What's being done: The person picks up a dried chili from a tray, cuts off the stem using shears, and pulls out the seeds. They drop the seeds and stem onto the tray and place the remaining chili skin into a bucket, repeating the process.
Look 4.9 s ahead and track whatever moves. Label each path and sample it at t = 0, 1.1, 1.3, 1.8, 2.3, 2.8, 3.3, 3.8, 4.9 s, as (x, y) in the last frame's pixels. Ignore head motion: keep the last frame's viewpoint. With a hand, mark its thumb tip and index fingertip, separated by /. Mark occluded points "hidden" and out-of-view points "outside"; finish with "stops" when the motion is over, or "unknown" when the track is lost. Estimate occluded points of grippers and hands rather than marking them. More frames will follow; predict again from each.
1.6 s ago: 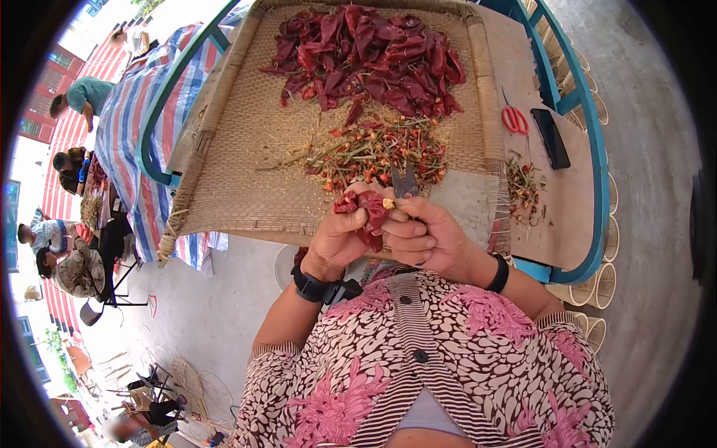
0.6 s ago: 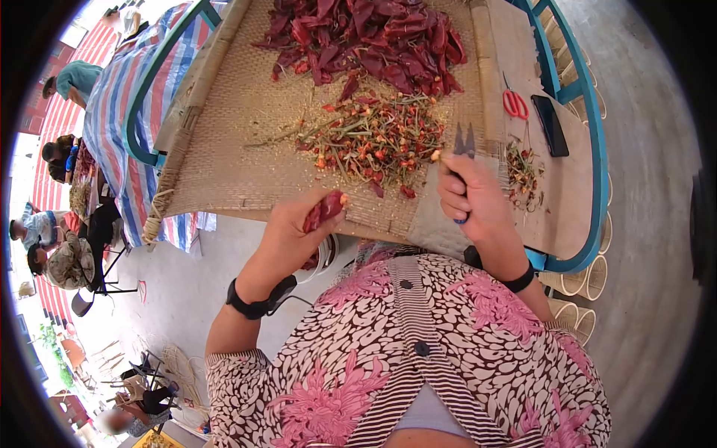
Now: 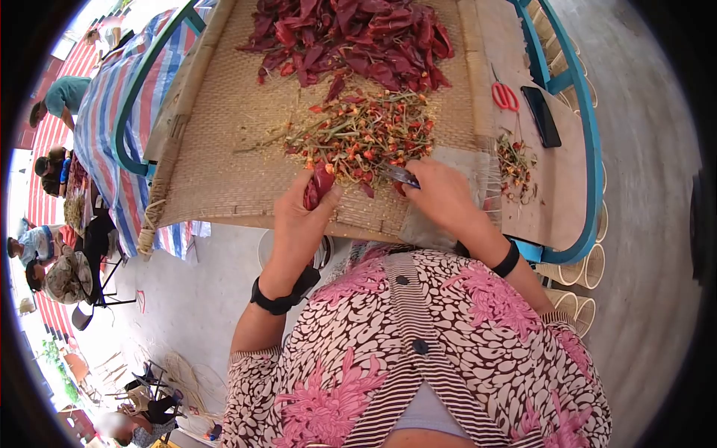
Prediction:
small blue-handled shears: (400, 175) (375, 167) (355, 185) (370, 177) (360, 184) (371, 186) (376, 192) (378, 170) (368, 174)
bunch of dried red chilies: (318, 185) (298, 213) (306, 210) (307, 205) (305, 198) (310, 202) (315, 203) (315, 207) (275, 268)
left hand: (337, 191)/(332, 185) (312, 201)/(315, 181) (320, 200)/(324, 182) (319, 196)/(323, 178) (327, 197)/(324, 187) (326, 194)/(321, 173) (334, 195)/(324, 180) (333, 197)/(329, 186) (281, 262)/(278, 260)
right hand: (407, 189)/(416, 179) (346, 185)/(351, 175) (341, 196)/(343, 178) (342, 190)/(350, 180) (348, 197)/(357, 182) (353, 202)/(361, 185) (354, 200)/(358, 183) (352, 195)/(356, 187) (379, 181)/(375, 170)

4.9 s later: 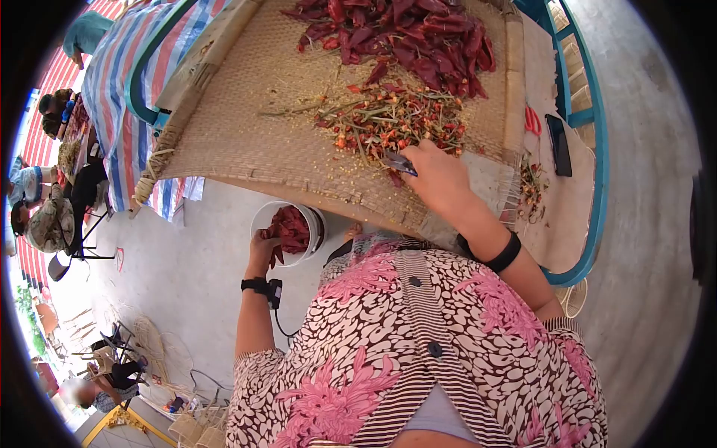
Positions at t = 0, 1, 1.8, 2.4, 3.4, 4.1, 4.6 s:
small blue-handled shears: (400, 164) (450, 161) (459, 163) (474, 186) (469, 165) (492, 176) (473, 163)
bunch of dried red chilies: hidden hidden hidden (362, 29) (419, 135) (458, 154) (434, 148)
left hand: (280, 239)/(276, 236) (281, 238)/(273, 232) (325, 75)/(325, 60) (367, 45)/(358, 31) (424, 144)/(425, 135) (464, 161)/(461, 157) (436, 156)/(439, 150)
right hand: (410, 173)/(407, 161) (432, 159)/(442, 146) (445, 169)/(449, 155) (464, 196)/(465, 181) (462, 176)/(471, 146) (484, 189)/(486, 161) (465, 170)/(465, 153)

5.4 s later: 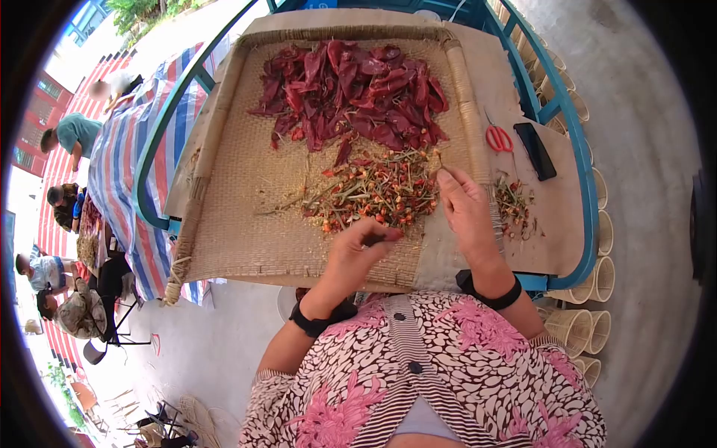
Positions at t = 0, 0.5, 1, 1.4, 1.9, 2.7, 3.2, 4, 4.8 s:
small blue-handled shears: (431, 179) (430, 160) (412, 135) (415, 173) (374, 226) (386, 199) (417, 147) (389, 150) (389, 191)
bunch of dried red chilies: (384, 235) (343, 216) (354, 206) (364, 205) (356, 220) (351, 208) (343, 210) (333, 189) (344, 211)
left hand: (391, 244)/(388, 239) (365, 213)/(360, 206) (374, 203)/(367, 190) (383, 205)/(377, 197) (373, 215)/(369, 210) (372, 208)/(359, 183) (358, 209)/(346, 198) (353, 190)/(345, 176) (369, 209)/(359, 197)
right hand: (432, 182)/(428, 182) (436, 169)/(431, 146) (407, 144)/(412, 134) (391, 183)/(390, 178) (373, 219)/(372, 209) (388, 210)/(386, 193) (420, 154)/(422, 145) (375, 163)/(377, 153) (367, 201)/(373, 192)

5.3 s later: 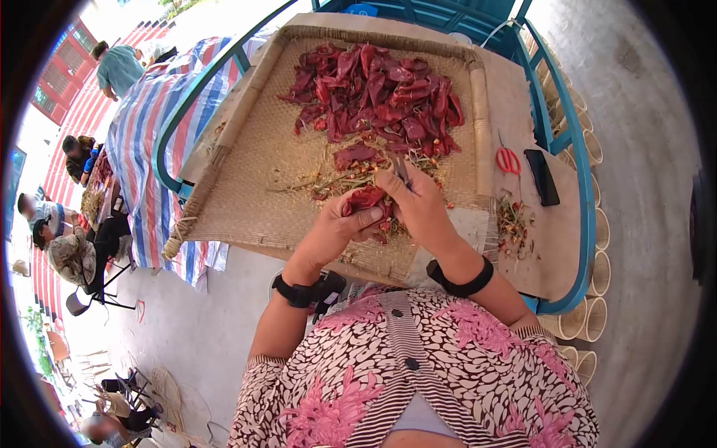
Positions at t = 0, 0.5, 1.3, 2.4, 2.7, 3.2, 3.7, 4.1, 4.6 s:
small blue-handled shears: (401, 174) (408, 166) (376, 145) (435, 135) (419, 134) (424, 140) (411, 178) (387, 188) (382, 180)
bunch of dried red chilies: (366, 204) (347, 210) (307, 197) (335, 215) (335, 221) (328, 222) (371, 205) (352, 204) (334, 200)
dried red chili: hidden hidden hidden hidden hidden (401, 143) (380, 186) hidden hidden
left hand: (378, 212)/(385, 202) (358, 211)/(360, 204) (324, 186)/(326, 182) (354, 206)/(352, 195) (364, 213)/(357, 201) (359, 216)/(344, 196) (383, 205)/(373, 187) (379, 212)/(358, 187) (363, 209)/(355, 198)
right hand: (380, 179)/(384, 184) (393, 163)/(399, 164) (361, 161)/(363, 148) (424, 140)/(429, 136) (413, 143)/(428, 135) (418, 150)/(424, 139) (397, 189)/(396, 182) (384, 198)/(381, 179) (361, 199)/(367, 187)

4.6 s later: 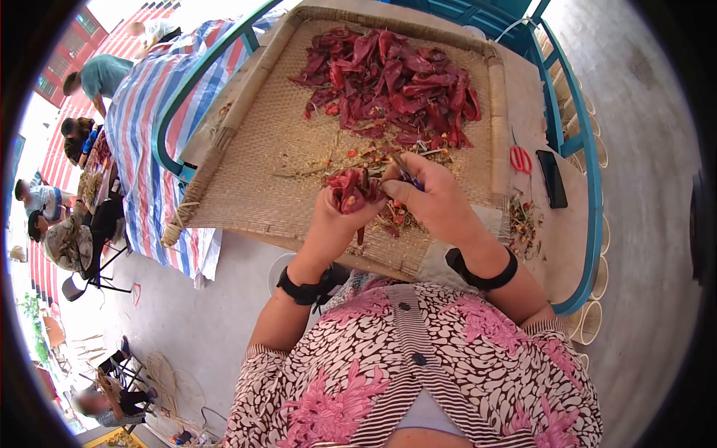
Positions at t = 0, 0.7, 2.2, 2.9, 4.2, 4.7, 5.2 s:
small blue-handled shears: (406, 174) (405, 196) (438, 143) (415, 121) (399, 191) (401, 180) (396, 177)
bunch of dried red chilies: (353, 192) (342, 196) (283, 253) hidden hidden hidden hidden
small dried red chili: hidden hidden hidden hidden (362, 192) (367, 203) (368, 206)
left hand: (383, 203)/(375, 191) (371, 205)/(366, 200) (308, 266)/(300, 250) (274, 276)/(261, 276) (362, 193)/(365, 178) (368, 194)/(377, 193) (372, 198)/(379, 200)
right hand: (383, 192)/(389, 180) (385, 208)/(395, 218) (441, 149)/(446, 148) (404, 126)/(408, 110) (373, 199)/(375, 179) (375, 190)/(377, 179) (374, 179)/(381, 182)

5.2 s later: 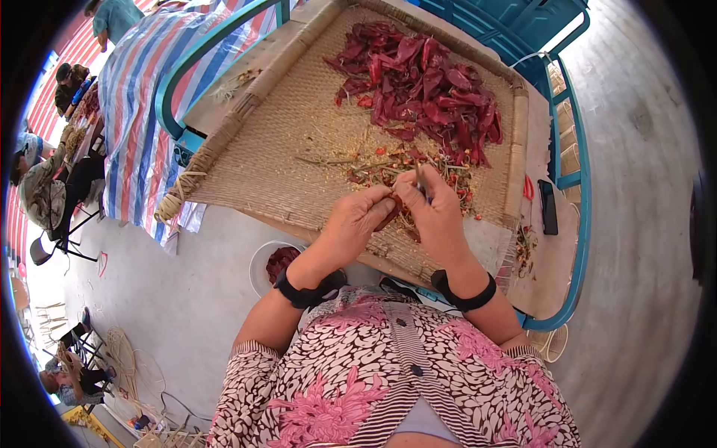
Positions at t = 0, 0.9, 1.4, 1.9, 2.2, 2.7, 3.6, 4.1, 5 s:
small blue-handled shears: (423, 187) (411, 203) (491, 128) (472, 160) (453, 199) (441, 198) (415, 198) (410, 202) (412, 203)
small dried red chili: (389, 211) (364, 201) (374, 196) (373, 200) (387, 185) (385, 192) (377, 197) stops
flat pinkish-red dried chili: hidden hidden hidden (462, 136) (445, 159) (447, 153) stops
left hand: (395, 203)/(399, 206) (373, 197)/(372, 204) (395, 204)/(385, 184) (393, 206)/(391, 198) (400, 190)/(410, 163) (396, 199)/(400, 180) (384, 201)/(384, 186) (391, 204)/(389, 199) (381, 198)/(381, 196)
right hand: (400, 185)/(407, 189) (401, 196)/(408, 190) (482, 125)/(490, 126) (466, 130)/(465, 136) (444, 168)/(440, 176) (441, 192)/(431, 180) (421, 215)/(428, 193) (410, 209)/(416, 197) (412, 216)/(423, 200)

